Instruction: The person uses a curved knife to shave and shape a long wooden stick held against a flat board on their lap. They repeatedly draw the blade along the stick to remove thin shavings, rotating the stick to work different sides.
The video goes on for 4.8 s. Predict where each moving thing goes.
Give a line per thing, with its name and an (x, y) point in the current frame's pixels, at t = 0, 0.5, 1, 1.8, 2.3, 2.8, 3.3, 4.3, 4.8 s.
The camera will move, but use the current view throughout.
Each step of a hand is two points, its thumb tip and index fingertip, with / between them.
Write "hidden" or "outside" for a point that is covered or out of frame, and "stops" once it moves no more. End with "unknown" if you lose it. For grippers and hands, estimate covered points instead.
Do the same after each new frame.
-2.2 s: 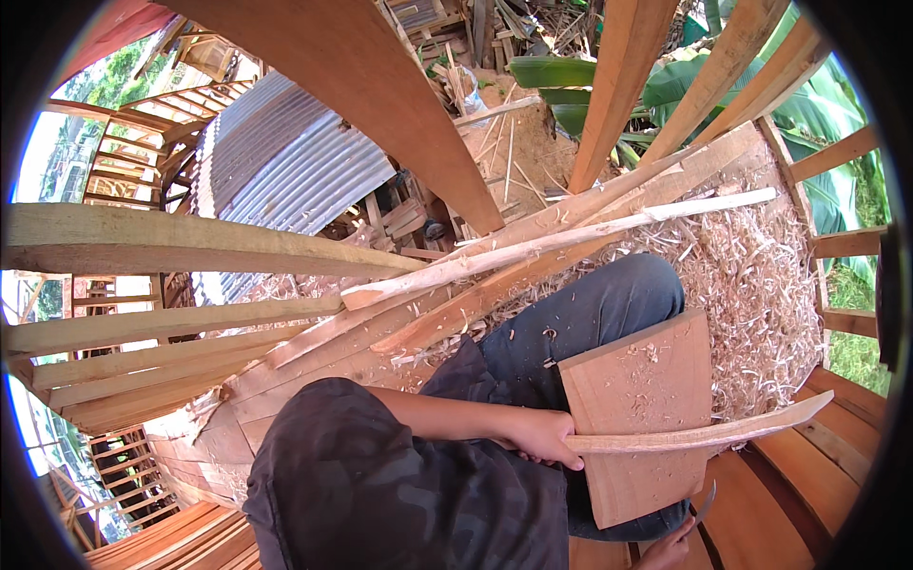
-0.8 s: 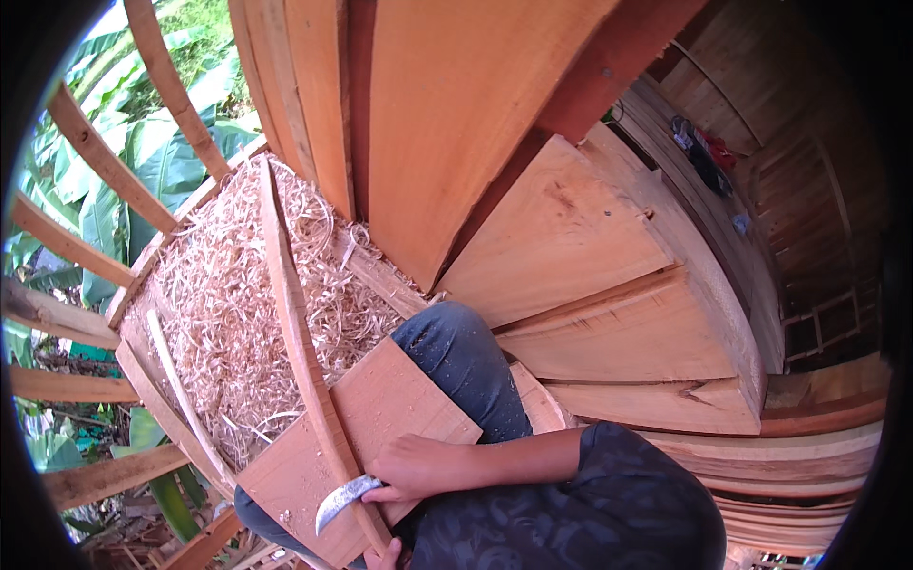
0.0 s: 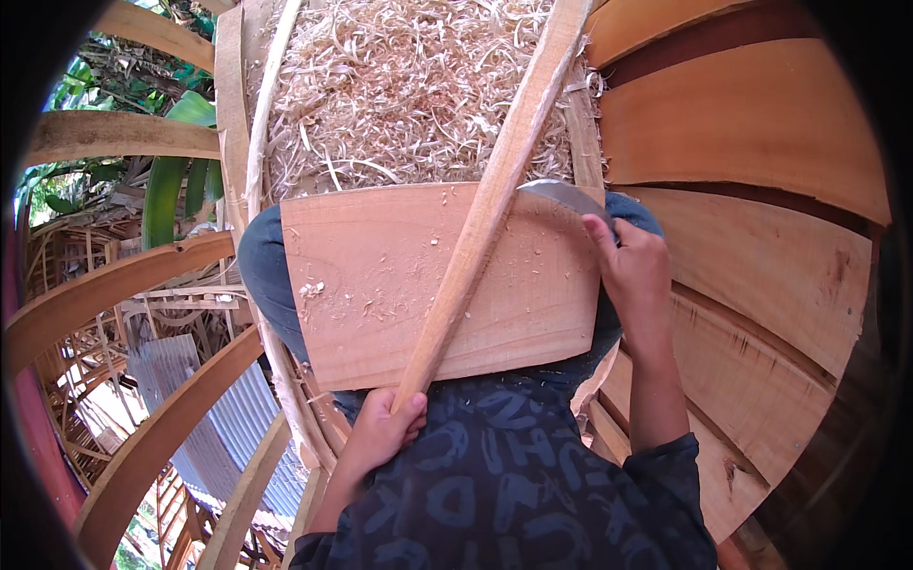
long wooden stick: (494, 197) (488, 239) (486, 248) (471, 260) (468, 263) (476, 256) (469, 268) stops
curved knife: (575, 199) (486, 331) (512, 321) (476, 330) (569, 278) (642, 206) (480, 330) (559, 255) (462, 363)
left hand: (423, 393)/(420, 416) (427, 394)/(424, 418) (429, 391)/(425, 418) (420, 384)/(425, 412) (422, 382)/(426, 413) (428, 389)/(426, 413) (423, 385)/(428, 412) (431, 397)/(431, 407) (433, 401)/(429, 394)
right hand: (576, 228)/(609, 256) (485, 347)/(544, 337) (515, 335)/(565, 340) (476, 349)/(540, 344) (552, 310)/(592, 318) (631, 234)/(647, 269) (479, 346)/(540, 340) (558, 288)/(594, 307) (469, 379)/(527, 376)

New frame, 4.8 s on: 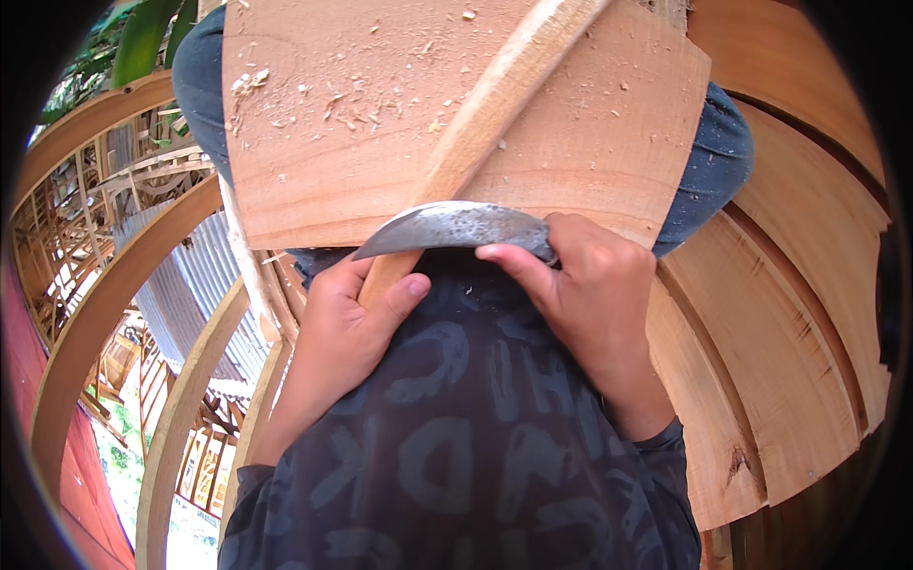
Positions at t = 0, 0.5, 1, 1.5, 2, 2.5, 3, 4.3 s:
long wooden stick: (505, 88) (502, 99) (517, 79) (510, 89) (541, 61) (547, 72) (530, 78) (532, 89)
curved knife: (478, 225) (768, 161) (496, 226) (714, 98) (518, 183) (545, 176) (726, 139) (627, 108)
left hand: (425, 276)/(420, 265) (400, 293)/(394, 301) (417, 309)/(395, 275) (424, 312)/(396, 284) (438, 294)/(405, 270) (444, 289)/(415, 257) (442, 290)/(408, 257) (435, 301)/(394, 256)
right hand: (486, 251)/(567, 266) (747, 184)/(732, 228) (515, 264)/(585, 270) (683, 127)/(696, 187) (511, 219)/(602, 230) (534, 204)/(629, 220) (708, 173)/(708, 225) (640, 141)/(674, 200)

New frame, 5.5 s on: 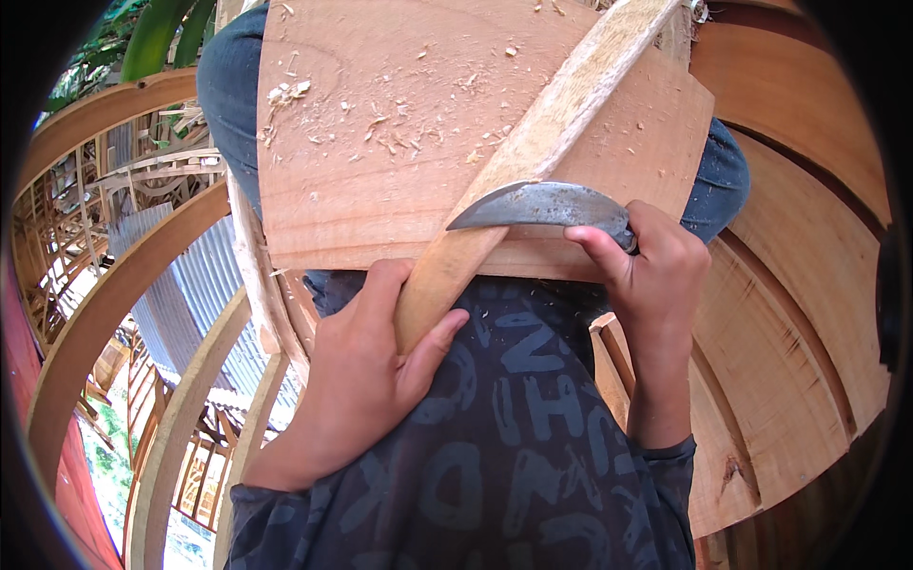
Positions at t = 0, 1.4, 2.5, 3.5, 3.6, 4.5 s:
curved knife: (559, 204) (547, 204) (498, 257) (545, 198) (545, 196) (553, 173)
left hand: (455, 319)/(418, 270) (464, 315)/(424, 270) (429, 345)/(410, 320) (425, 340)/(411, 311) (426, 340)/(412, 311) (427, 339)/(414, 304)
right hand: (557, 232)/(630, 250) (554, 240)/(615, 258) (552, 323)/(535, 321) (595, 273)/(576, 267) (587, 282)/(569, 277) (595, 259)/(574, 261)

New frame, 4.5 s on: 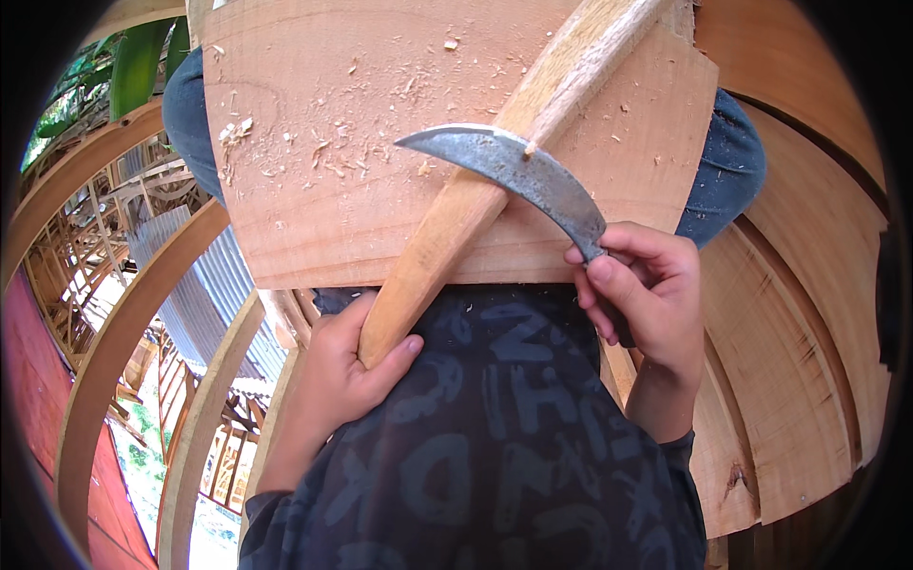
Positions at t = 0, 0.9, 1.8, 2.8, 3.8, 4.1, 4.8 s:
long wooden stick: (539, 111) (538, 114) (532, 114) (542, 123) (532, 131) stops
curved knife: (531, 172) (677, 108) (519, 230) (534, 173) (596, 106) (501, 197) (500, 193)
left hand: (416, 344)/(403, 309) (416, 343)/(404, 304) (416, 346)/(399, 309) (421, 347)/(412, 303) (414, 341)/(387, 325) stops
right hand: (579, 267)/(558, 267) (640, 216)/(612, 221) (536, 273)/(592, 276) (532, 224)/(614, 244) (565, 178)/(633, 218) (526, 213)/(606, 240) (529, 201)/(620, 234)

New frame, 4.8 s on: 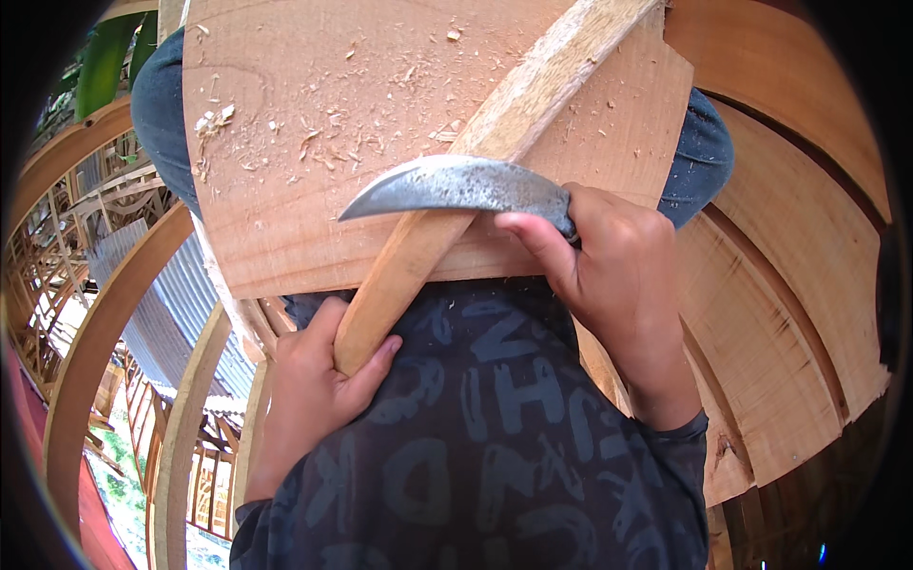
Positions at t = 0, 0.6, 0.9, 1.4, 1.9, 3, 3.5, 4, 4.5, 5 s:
long wooden stick: (506, 125) (507, 119) (501, 115) (514, 109) (531, 110) (576, 70) (581, 73) (590, 75) (616, 81) (628, 76)
curved knife: (482, 185) (659, 44) (636, 41) (573, 49) (479, 159) (548, 102) (565, 87) outside (597, 112) outside
left hand: (392, 342)/(363, 327) (395, 341)/(375, 310) (386, 345)/(374, 303) (388, 341)/(380, 299) (394, 338)/(387, 301) (394, 330)/(384, 318) (396, 332)/(390, 317) (393, 337)/(390, 316) (395, 332)/(391, 308) (398, 336)/(392, 305)
right hand: (516, 191)/(600, 221) (626, 96)/(669, 165) (597, 97)/(651, 161) (568, 108)/(634, 164) (513, 171)/(592, 197) (568, 130)/(635, 169) (591, 92)/(653, 137) (674, 6)/(707, 78) (617, 90)/(684, 113) (728, 17)/(746, 81)

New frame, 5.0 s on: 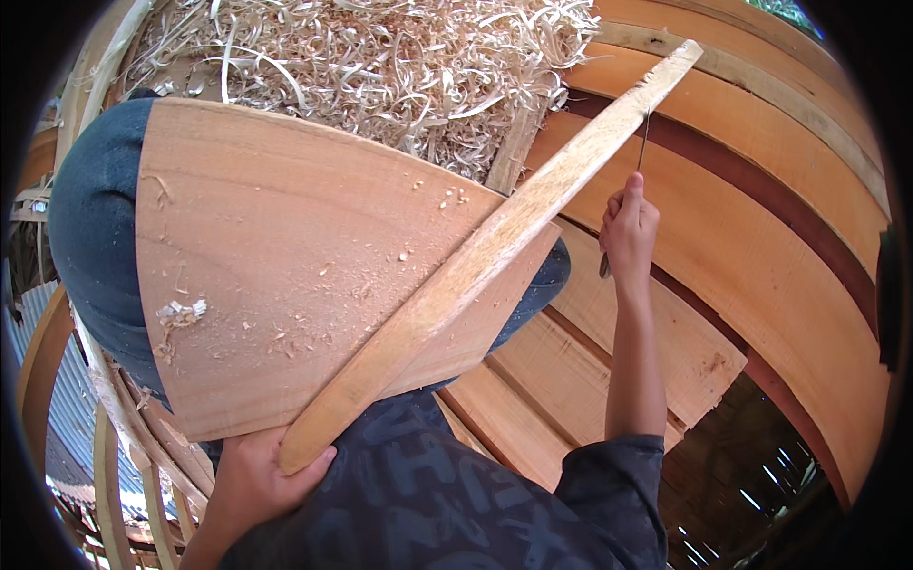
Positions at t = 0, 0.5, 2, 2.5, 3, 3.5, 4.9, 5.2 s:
long wooden stick: (505, 235) (488, 237) (385, 162) (461, 186) (488, 198) (497, 196) (470, 184) (453, 166)
curved knife: (639, 161) (492, 266) (433, 350) (529, 282) (474, 335) (478, 334) (431, 303) (424, 308)
left hand: (329, 458)/(311, 431) (327, 458)/(309, 434) (226, 436)/(197, 416) (238, 424)/(210, 411) (238, 423)/(212, 409) (241, 421)/(212, 402) (259, 415)/(226, 414) (291, 414)/(259, 409)
right hand: (603, 183)/(598, 226) (553, 210)/(557, 238) (474, 369)/(460, 383) (527, 349)/(504, 366) (510, 375)/(493, 389) (495, 382)/(480, 404) (430, 345)/(442, 344) (425, 338)/(440, 335)

